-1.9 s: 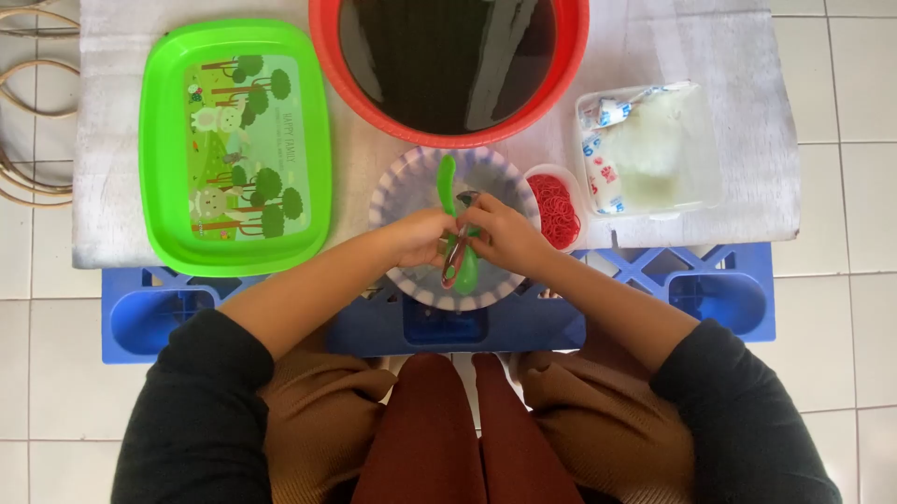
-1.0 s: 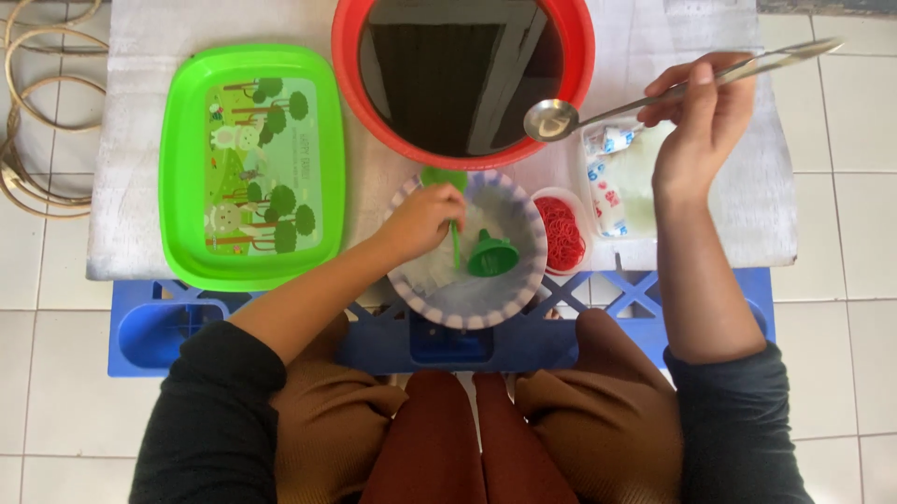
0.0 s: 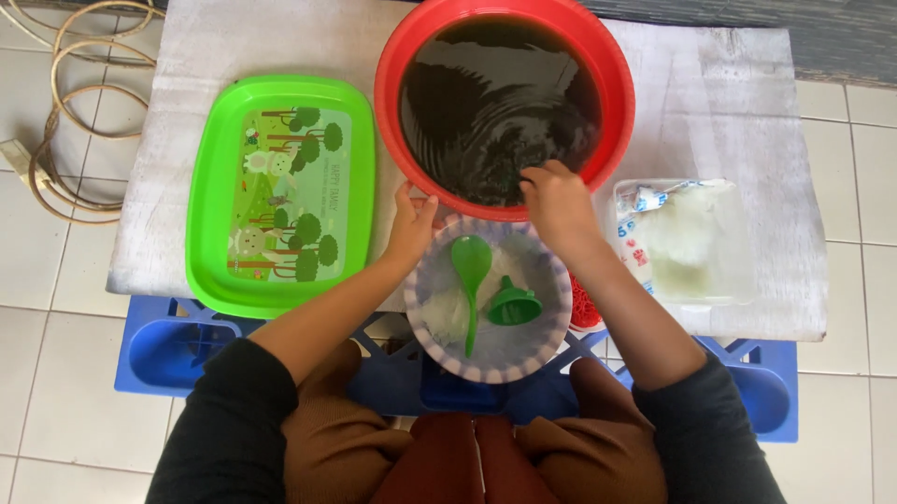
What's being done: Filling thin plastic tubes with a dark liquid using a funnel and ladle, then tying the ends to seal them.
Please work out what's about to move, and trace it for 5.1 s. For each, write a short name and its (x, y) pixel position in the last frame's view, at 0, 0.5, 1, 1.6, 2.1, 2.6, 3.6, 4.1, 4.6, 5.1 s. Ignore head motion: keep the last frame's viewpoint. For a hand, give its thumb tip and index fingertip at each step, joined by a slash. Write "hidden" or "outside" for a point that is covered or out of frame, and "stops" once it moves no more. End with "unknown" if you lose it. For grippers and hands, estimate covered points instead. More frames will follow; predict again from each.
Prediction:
long metal ladle: (521, 174) (453, 114) (539, 101) (519, 142) (491, 130) (594, 115) (571, 79) (544, 161) (536, 74) (574, 101)
right hand: (525, 185)/(523, 177) (454, 137)/(462, 135) (550, 114)/(549, 106) (537, 137)/(529, 140) (490, 148)/(492, 138) (633, 80)/(626, 92) (592, 86)/(587, 80) (572, 116)/(564, 131) (569, 90)/(561, 76) (623, 86)/(603, 89)

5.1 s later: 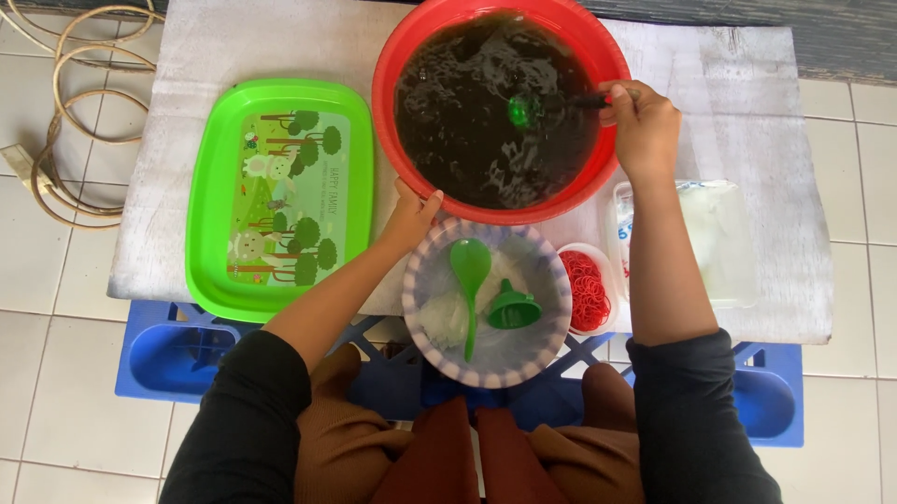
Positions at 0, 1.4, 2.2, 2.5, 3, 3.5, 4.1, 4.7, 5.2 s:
long metal ladle: (572, 104) (590, 127) (525, 90) (574, 85) (549, 166) (457, 151) (548, 140) (467, 160) (553, 104)
right hand: (621, 89)/(601, 92) (625, 102)/(608, 109) (587, 94)/(568, 88) (589, 102)/(588, 93) (556, 141)/(558, 152) (454, 185)/(448, 176) (546, 146)/(551, 142) (479, 183)/(473, 180) (568, 119)/(560, 119)

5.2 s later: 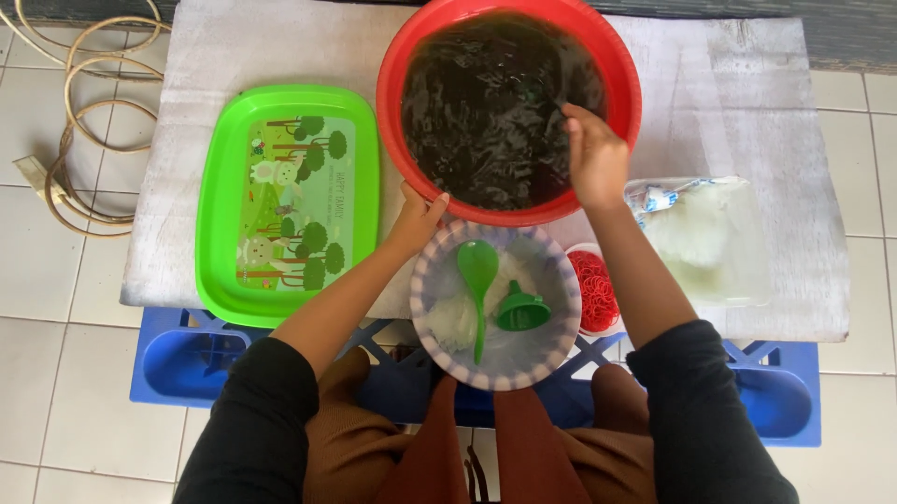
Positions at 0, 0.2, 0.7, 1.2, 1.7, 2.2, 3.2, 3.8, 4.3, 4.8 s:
long metal ladle: (558, 102) (586, 145) (549, 163) (572, 221) (595, 456) (658, 487) (438, 338) (440, 349) stops
green plastic ladle: (479, 293) (479, 293) (479, 293) (479, 293) (479, 293) (479, 295) (500, 292) (505, 313) stops
left hand: (445, 194)/(424, 186) (446, 194)/(425, 185) (447, 195)/(425, 185) (431, 229)/(411, 195) (461, 328)/(476, 315) (484, 362)/(486, 345) (480, 388)/(496, 370) (458, 332)/(469, 300) (484, 290)/(479, 285) (462, 290)/(476, 286)
right hand: (573, 117)/(565, 117) (623, 126)/(601, 135) (644, 144)/(609, 147) (599, 243)/(580, 223) (590, 357)/(582, 339) (691, 370)/(655, 349) (442, 315)/(439, 303) (499, 296)/(488, 293) (485, 296)/(494, 291) (492, 299)/(493, 290)

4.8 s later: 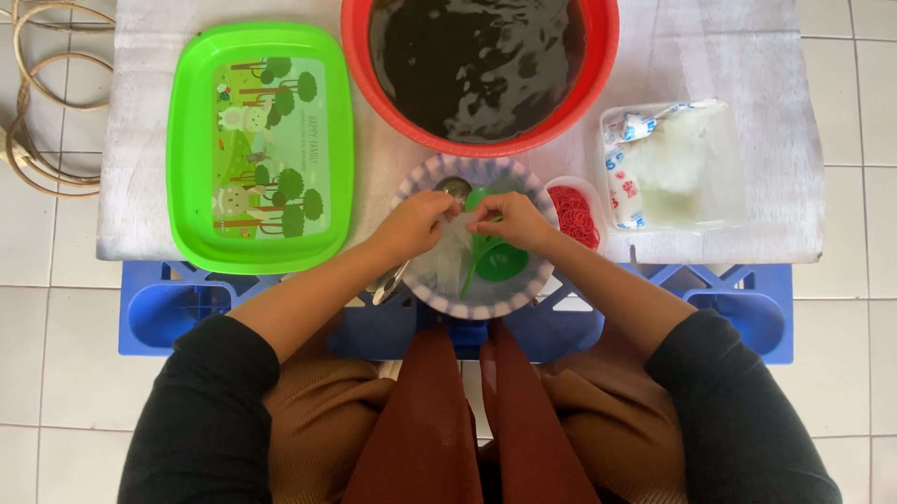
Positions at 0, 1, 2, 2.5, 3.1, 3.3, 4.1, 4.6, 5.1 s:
green plastic ladle: (476, 241) (476, 241) (476, 241) (476, 241) (476, 241) (476, 241) (476, 241) (476, 241) (492, 226)
green funnel: (500, 259) (500, 259) (502, 261) (503, 201) (516, 138) (508, 147) (500, 165) (464, 152) (443, 137)
thin clear plastic tube: (458, 238) (483, 186) (445, 195) (449, 193) (468, 200) (468, 199) (468, 220) (456, 212) (451, 194)
left hand: (439, 222)/(453, 216) (444, 209)/(474, 147) (459, 179)/(443, 173) (462, 176)/(448, 180) (481, 189)/(485, 192) (491, 187)/(459, 211) (495, 207)/(501, 192) (470, 190)/(468, 176) (449, 176)/(449, 167)
right hand: (470, 230)/(472, 221) (495, 158)/(507, 150) (518, 263)/(500, 215) (522, 186)/(519, 177) (540, 137)/(526, 137) (529, 143)/(516, 144) (509, 141)/(493, 139) (523, 161)/(515, 168) (488, 247)/(495, 235)

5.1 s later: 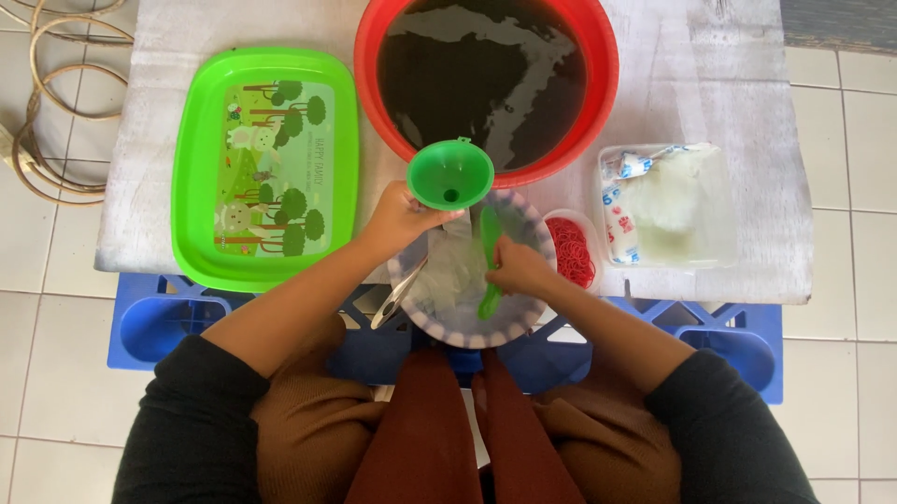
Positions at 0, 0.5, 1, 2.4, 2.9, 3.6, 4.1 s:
green plastic ladle: (492, 259) (567, 150) (542, 119) (527, 118) (519, 142) (536, 140) (537, 134)
green funnel: (450, 176) (432, 158) (435, 147) (458, 151) (462, 148) (449, 139) (451, 141)
thin clear plastic tube: (455, 230) (445, 211) (447, 200) stops
left hand: (454, 212)/(454, 203) (450, 196)/(445, 186) (450, 180)/(449, 170) (463, 180)/(461, 167) (464, 180)/(463, 169) (458, 175)/(458, 157) (454, 177)/(456, 161)
right hand: (488, 279)/(495, 267) (585, 189)/(586, 157) (570, 128)/(561, 128) (567, 129)/(555, 120) (567, 140)/(554, 148) (567, 151)/(562, 147) (562, 148)/(560, 140)

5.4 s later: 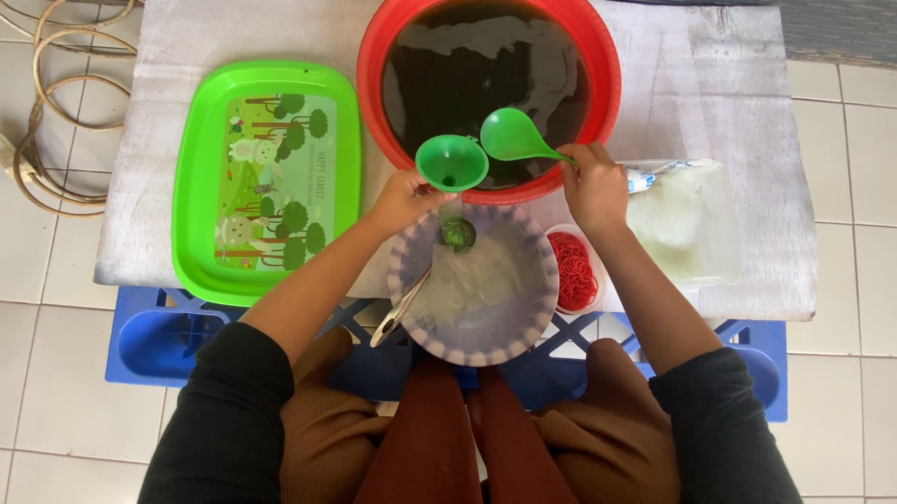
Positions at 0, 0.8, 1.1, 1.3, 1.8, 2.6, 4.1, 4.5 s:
green plastic ladle: (544, 150) (544, 146) (537, 145) (525, 159) (525, 153) (548, 160) (542, 157) (541, 163)
right hand: (566, 166)/(562, 155) (568, 157)/(561, 149) (567, 156)/(558, 150) (554, 167)/(545, 161) (553, 168)/(544, 159) (575, 168)/(569, 165) (566, 170)/(562, 165) (565, 172)/(561, 169)

